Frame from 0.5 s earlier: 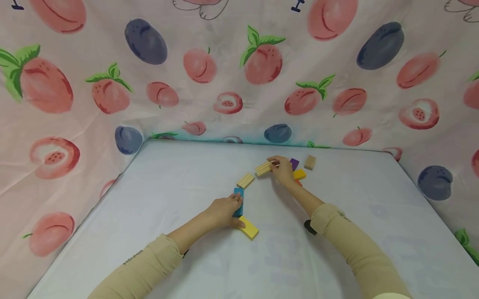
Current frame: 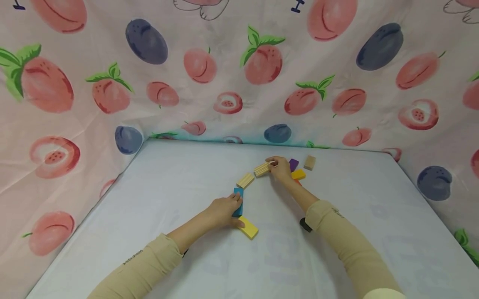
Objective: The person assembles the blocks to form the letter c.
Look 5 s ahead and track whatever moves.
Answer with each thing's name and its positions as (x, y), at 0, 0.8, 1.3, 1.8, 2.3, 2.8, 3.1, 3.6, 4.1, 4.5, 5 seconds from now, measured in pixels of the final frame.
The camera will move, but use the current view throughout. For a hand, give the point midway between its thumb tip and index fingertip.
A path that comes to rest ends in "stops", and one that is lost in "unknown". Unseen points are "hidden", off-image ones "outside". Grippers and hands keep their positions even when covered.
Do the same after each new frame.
right hand: (269, 163) (263, 170) (264, 170) (264, 170) (262, 170) (263, 169) (268, 168) (280, 165) (289, 164) (293, 165) (293, 164)

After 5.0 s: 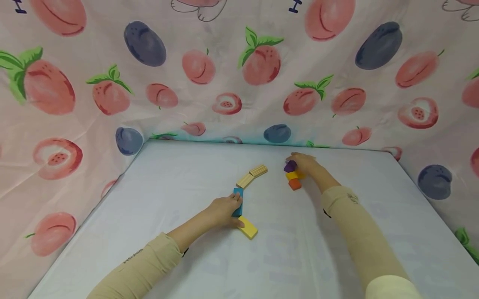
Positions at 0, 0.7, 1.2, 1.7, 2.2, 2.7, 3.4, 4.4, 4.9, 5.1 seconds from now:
purple block: (290, 166) (290, 166) (290, 165) (290, 164) (290, 166) (286, 179) (286, 199) (278, 227) (276, 234) (275, 236)
right hand: (292, 164) (294, 166) (294, 165) (292, 164) (291, 168) (289, 180) (288, 200) (279, 228) (277, 234) (276, 236)

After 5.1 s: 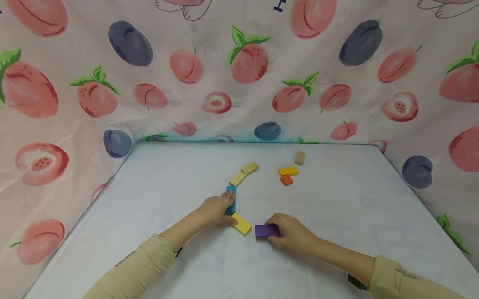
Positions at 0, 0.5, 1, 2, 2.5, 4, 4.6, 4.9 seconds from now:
right hand: (268, 232) (265, 236) (264, 235) (259, 234) (262, 232) (285, 189) (292, 176) (294, 169)

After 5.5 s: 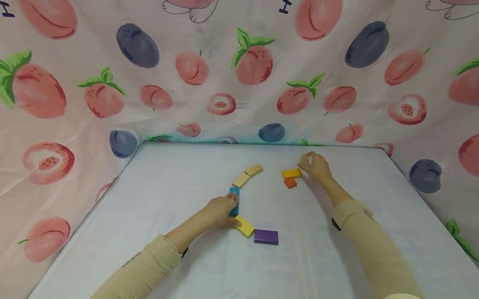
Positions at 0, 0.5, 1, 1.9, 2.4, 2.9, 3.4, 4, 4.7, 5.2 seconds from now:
plain wooden block: (304, 160) (305, 160) (305, 160) (304, 159) (305, 157) (295, 156) (283, 158) (272, 164) stops
right hand: (304, 159) (306, 160) (306, 162) (308, 161) (307, 159) (299, 158) (287, 160) (277, 165) (277, 170) (276, 169)

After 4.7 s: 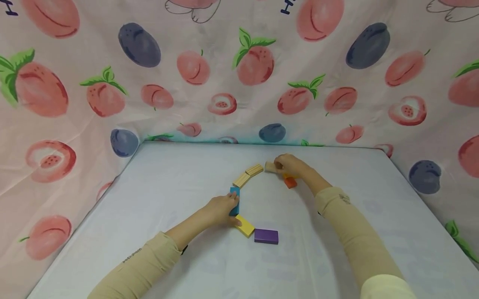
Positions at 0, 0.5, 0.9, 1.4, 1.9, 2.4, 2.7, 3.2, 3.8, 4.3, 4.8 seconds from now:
golden yellow block: (287, 175) (287, 175) (287, 175) (287, 175) (287, 175) (287, 175) (287, 175) (287, 175) (293, 174) (294, 172) (298, 170)
right hand: (277, 170) (277, 169) (275, 168) (275, 169) (275, 169) (280, 167) (286, 169) (291, 171) (293, 174) (295, 172) (297, 172)

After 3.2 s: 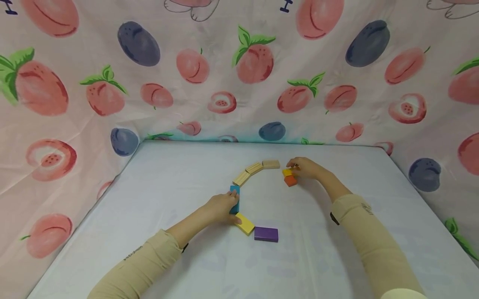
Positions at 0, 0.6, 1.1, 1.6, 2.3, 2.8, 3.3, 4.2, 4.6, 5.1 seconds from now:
golden yellow block: (289, 172) (291, 172) (293, 170) (297, 169) (295, 181) (294, 192) (291, 207) (292, 229) stops
right hand: (290, 170) (293, 173) (295, 170) (297, 170) (295, 182) (297, 193) (294, 207) (293, 228) (291, 230) (290, 231)

